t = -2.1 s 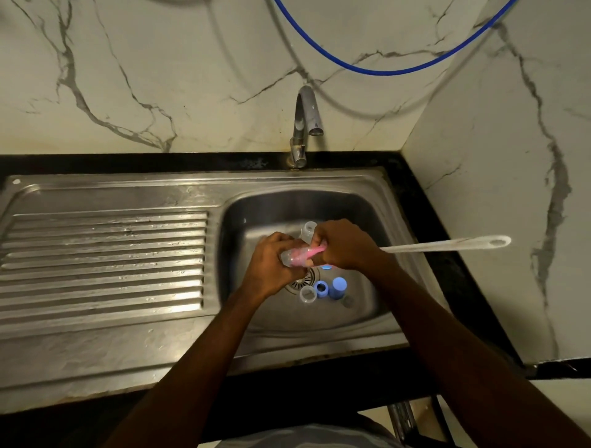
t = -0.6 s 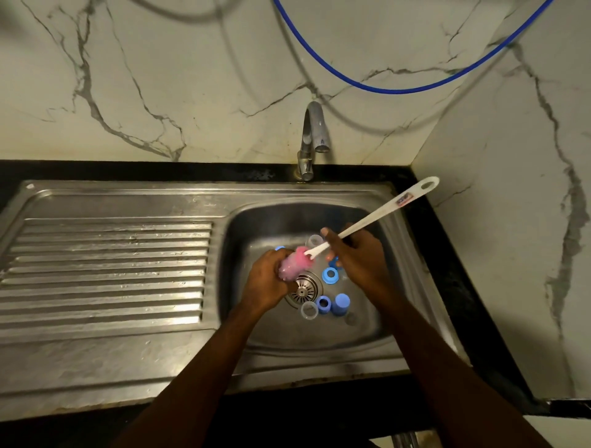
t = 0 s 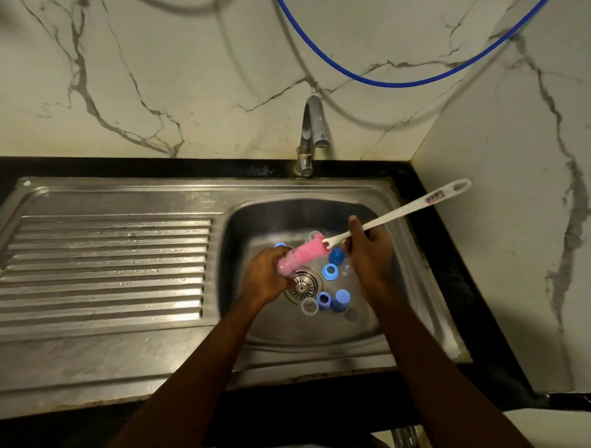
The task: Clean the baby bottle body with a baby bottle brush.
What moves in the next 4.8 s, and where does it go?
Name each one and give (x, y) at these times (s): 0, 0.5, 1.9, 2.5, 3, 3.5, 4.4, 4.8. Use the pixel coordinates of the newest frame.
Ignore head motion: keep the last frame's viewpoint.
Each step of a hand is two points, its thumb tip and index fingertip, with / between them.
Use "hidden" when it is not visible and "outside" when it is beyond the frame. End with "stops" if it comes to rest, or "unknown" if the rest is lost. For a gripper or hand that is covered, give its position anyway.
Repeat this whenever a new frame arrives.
bottle brush with pink sponge and white handle: (315, 248) (301, 254) (307, 256) (301, 260) (308, 257) (308, 258) (291, 273) (305, 276)
left hand: (298, 286)/(296, 254) (295, 285)/(296, 256) (296, 287)/(296, 253) (302, 285)/(300, 254) (303, 282)/(307, 254) (297, 286)/(298, 262) (286, 285)/(292, 266) (275, 284)/(285, 264)
right hand: (352, 219)/(345, 238) (331, 225)/(327, 244) (340, 233)/(334, 249) (330, 235)/(324, 249) (338, 235)/(331, 246) (343, 233)/(336, 250) (319, 262)/(329, 270) (307, 290)/(308, 272)

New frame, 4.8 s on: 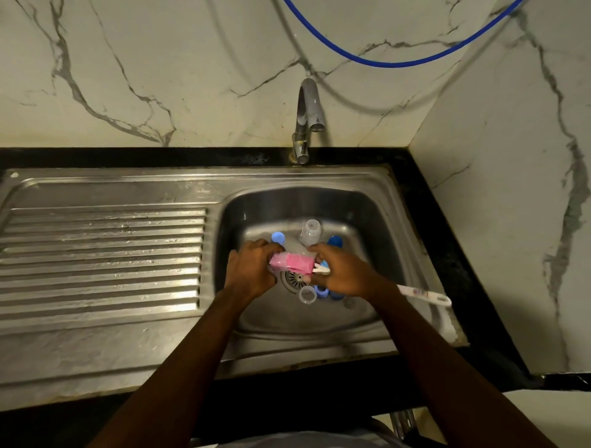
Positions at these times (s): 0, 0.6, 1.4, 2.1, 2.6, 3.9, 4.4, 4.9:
bottle brush with pink sponge and white handle: (303, 265) (330, 267) (326, 244) (303, 236) (306, 228) (318, 227) (310, 226) (315, 214)
clear baby bottle body: (276, 262) (282, 261) (294, 273) (303, 271) (303, 263) (308, 260) (306, 262) (306, 249)
left hand: (273, 274)/(283, 254) (270, 276)/(271, 240) (282, 244)/(302, 260) (280, 239)/(306, 247) (279, 233)/(299, 248) (300, 228)/(317, 243) (293, 236)/(309, 240) (297, 213)/(314, 222)
right hand: (305, 279)/(306, 261) (333, 252)/(326, 258) (317, 228)/(317, 228) (301, 240)/(298, 235) (301, 234)/(303, 228) (316, 219)/(317, 225) (306, 230)/(306, 233) (312, 217)/(317, 222)

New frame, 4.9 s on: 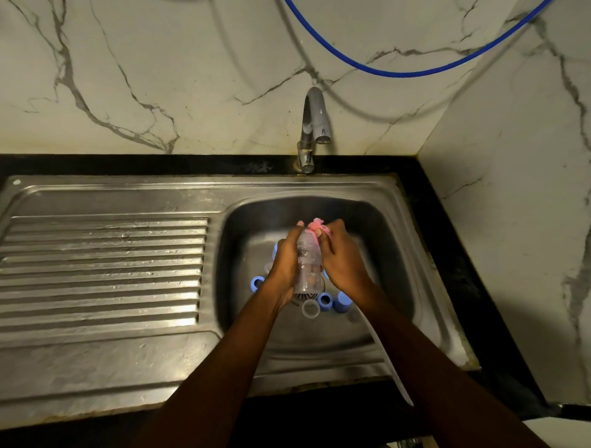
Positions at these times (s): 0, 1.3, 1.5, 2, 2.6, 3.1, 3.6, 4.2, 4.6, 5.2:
bottle brush with pink sponge and white handle: (319, 228) (326, 231) (315, 232) (321, 230) (315, 239) (315, 232) (318, 234) (302, 241) (298, 246) (314, 237)
clear baby bottle body: (308, 263) (308, 264) (308, 270) (312, 268) (308, 275) (309, 272) (306, 269) (298, 276) (294, 279) (303, 274)
left hand: (300, 226)/(317, 235) (303, 227)/(317, 238) (299, 236)/(319, 246) (299, 235)/(316, 245) (308, 236)/(327, 249) (303, 234)/(314, 245) (293, 225)/(311, 243) (297, 238)/(310, 251) (288, 233)/(307, 245) (297, 241)/(315, 253)
right hand: (315, 230)/(320, 236) (319, 235)/(323, 237) (309, 238)/(313, 241) (319, 235)/(323, 240) (314, 244)/(317, 243) (312, 243)/(315, 247) (313, 241)/(316, 240) (303, 248)/(306, 245) (300, 250)/(302, 245) (310, 244)/(312, 244)

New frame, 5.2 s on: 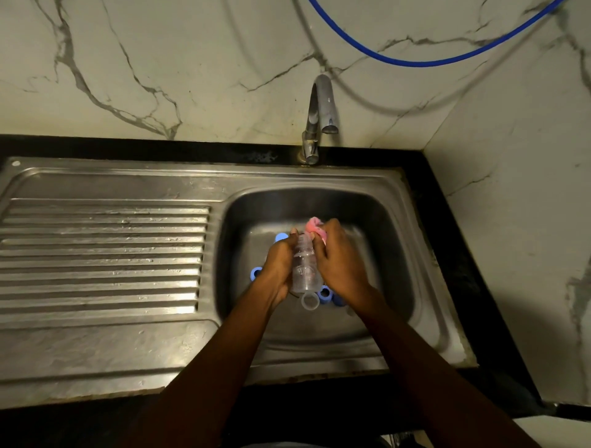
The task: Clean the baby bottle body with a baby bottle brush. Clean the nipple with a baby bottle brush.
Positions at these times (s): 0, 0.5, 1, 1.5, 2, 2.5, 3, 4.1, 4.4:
bottle brush with pink sponge and white handle: (317, 229) (306, 230) (323, 227) (319, 257) (321, 259) (325, 261) (329, 261) (308, 255) (305, 257)
clear baby bottle body: (305, 265) (298, 268) (292, 262) (261, 219) (254, 234) stops
clear bottle nipple: (270, 259) (270, 259) (270, 259) (270, 259) (270, 259) hidden hidden (292, 253) (291, 254)
left hand: (300, 232)/(318, 245) (295, 231)/(313, 243) (280, 214)/(310, 238) (274, 223)/(266, 213) (264, 242)/(253, 229) (270, 260)/(252, 248) (272, 261)/(274, 251) (292, 251)/(301, 250) (291, 251)/(301, 253)
right hand: (313, 235)/(315, 235) (304, 240)/(308, 236) (324, 230)/(325, 234) (314, 253)/(315, 254) (322, 253)/(319, 260) (325, 253)/(322, 261) (330, 252)/(325, 259) (312, 261)/(305, 244) (302, 256)/(301, 255)

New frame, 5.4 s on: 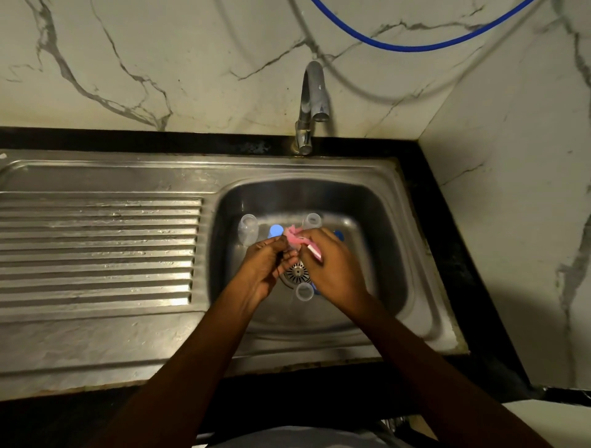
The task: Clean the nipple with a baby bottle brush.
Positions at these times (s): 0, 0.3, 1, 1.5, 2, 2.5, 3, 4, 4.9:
bottle brush with pink sponge and white handle: (299, 240) (303, 245) (312, 255) (316, 258) (302, 240) (310, 243) (310, 243) (319, 255) (307, 241)
right hand: (304, 245)/(295, 233) (306, 248)/(297, 238) (301, 237)/(298, 242) (305, 243)/(302, 246) (299, 242)/(294, 235) (305, 240)/(308, 253) (305, 245)/(307, 247) (306, 237)/(302, 243) (306, 244)/(302, 237)

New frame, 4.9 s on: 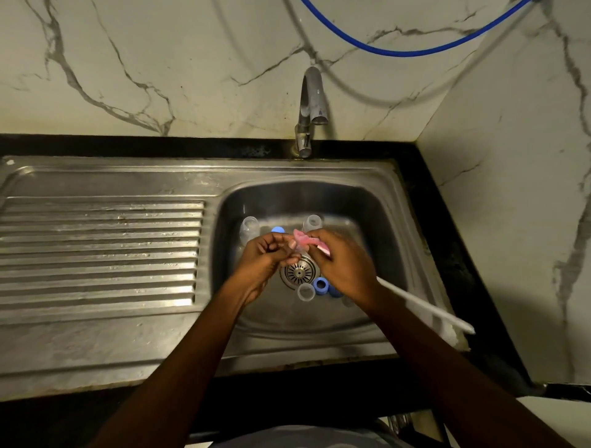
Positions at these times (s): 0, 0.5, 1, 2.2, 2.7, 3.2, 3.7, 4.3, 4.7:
bottle brush with pink sponge and white handle: (307, 241) (309, 255) (307, 247) (315, 258) (337, 252) (318, 235) (315, 240) (316, 242) (314, 252)
left hand: (294, 245)/(298, 241) (293, 250)/(293, 238) (290, 249)/(297, 247) (297, 255)/(296, 240) (291, 253)/(296, 250) (298, 246)/(305, 253) (294, 248)/(301, 249) (297, 249)/(305, 244) (296, 251)/(302, 250)
right hand: (307, 244)/(303, 237) (295, 241)/(299, 249) (308, 250)/(300, 243) (303, 237)/(302, 249) (331, 237)/(329, 239) (317, 236)/(312, 238) (313, 240)/(308, 237) (307, 236)/(315, 256) (309, 247)/(309, 254)

